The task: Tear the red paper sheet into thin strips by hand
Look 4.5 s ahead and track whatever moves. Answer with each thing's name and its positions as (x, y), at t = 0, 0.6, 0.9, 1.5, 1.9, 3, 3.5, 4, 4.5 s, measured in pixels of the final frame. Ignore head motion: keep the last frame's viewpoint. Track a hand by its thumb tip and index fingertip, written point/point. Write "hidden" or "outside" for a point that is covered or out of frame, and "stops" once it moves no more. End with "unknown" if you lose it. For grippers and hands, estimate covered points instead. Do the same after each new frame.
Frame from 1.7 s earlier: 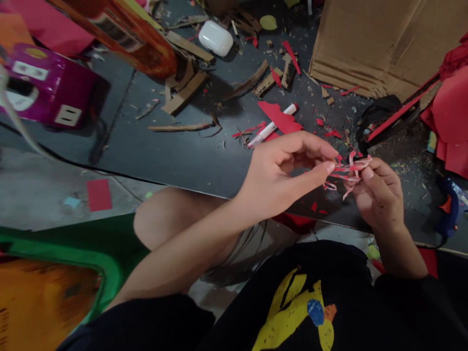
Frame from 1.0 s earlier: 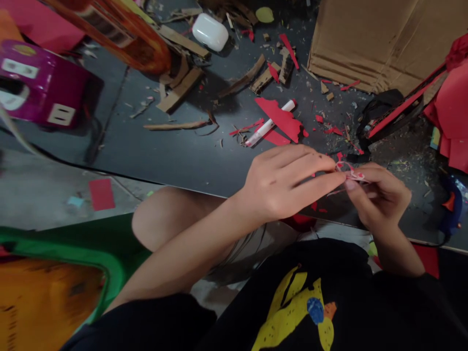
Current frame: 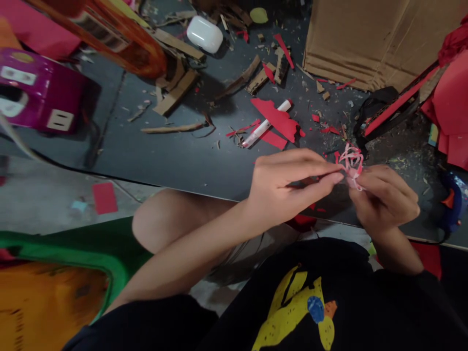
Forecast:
bunch of thin red paper strips: (352, 165) (349, 163) (349, 166) (351, 176) (350, 177) (345, 172) (343, 171) (340, 174) (351, 178)
left hand: (339, 174)/(341, 176) (336, 168)/(338, 170) (335, 170)/(339, 175) (335, 173)/(342, 181) (333, 173)/(340, 181) (337, 175)/(340, 175) (336, 174)/(341, 177) (328, 171)/(335, 178) (329, 173)/(334, 182)
right hand: (343, 184)/(342, 183) (342, 181)/(335, 184) (337, 180)/(336, 181) (340, 178)/(336, 179) (341, 175)/(338, 188) (340, 182)/(340, 184) (336, 183)/(336, 182) (333, 180)/(335, 184) (334, 178)/(335, 180)

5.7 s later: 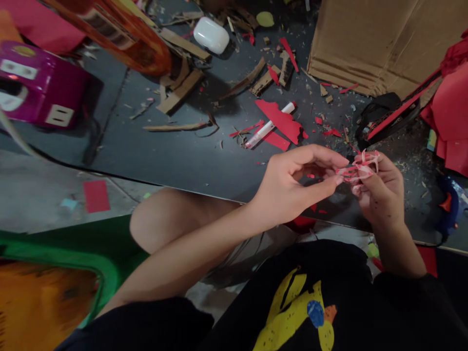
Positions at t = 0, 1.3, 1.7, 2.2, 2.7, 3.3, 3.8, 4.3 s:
bunch of thin red paper strips: (359, 170) (365, 171) (363, 170) (358, 169) (342, 193) (345, 199) (328, 175) (325, 158)
left hand: (339, 178)/(346, 165) (333, 195)/(339, 194) (331, 194)/(336, 192) (327, 189)/(330, 189) (323, 195)/(331, 196) unknown
right hand: (356, 169)/(353, 162) (347, 185)/(344, 190) (347, 189)/(339, 191) (343, 188)/(339, 189) (340, 190)/(337, 194) (345, 187)/(340, 192) (325, 172)/(323, 172) (321, 155)/(316, 153)

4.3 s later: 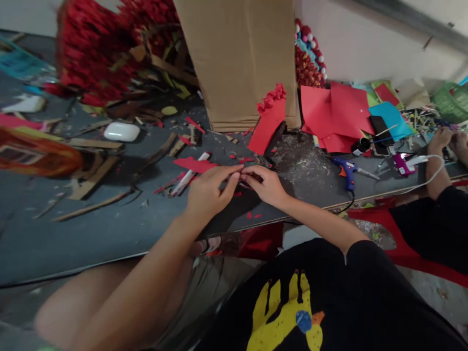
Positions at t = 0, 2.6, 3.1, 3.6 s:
bunch of thin red paper strips: (244, 178) (241, 184) (246, 187) (244, 182)
left hand: (238, 177)/(243, 168) (231, 173)/(233, 175) (237, 176)/(239, 181) (234, 172)/(236, 172)

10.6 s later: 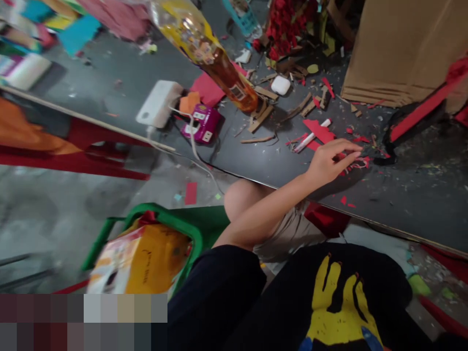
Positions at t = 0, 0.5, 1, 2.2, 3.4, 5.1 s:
bunch of thin red paper strips: (358, 163) (356, 163) (381, 174) (382, 165) (368, 167) (376, 171)
left hand: (359, 154)/(362, 152) (357, 152)/(359, 150) (381, 163)/(372, 157) (375, 165)/(362, 166) (366, 166)/(367, 168) (360, 163)/(364, 171)

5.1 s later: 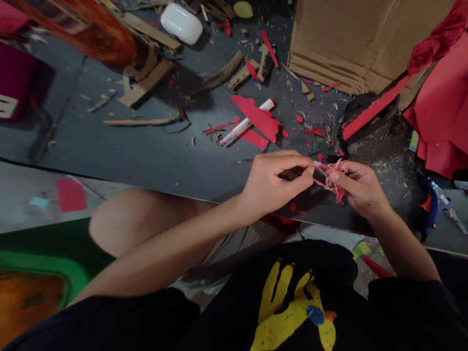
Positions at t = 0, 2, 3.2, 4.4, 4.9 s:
bunch of thin red paper strips: (331, 177) (329, 180) (335, 175) (328, 182) (329, 188)
left hand: (312, 168)/(317, 176) (330, 179)/(322, 178) (324, 171)/(320, 169) (321, 171)/(321, 169) (322, 177)/(323, 176)

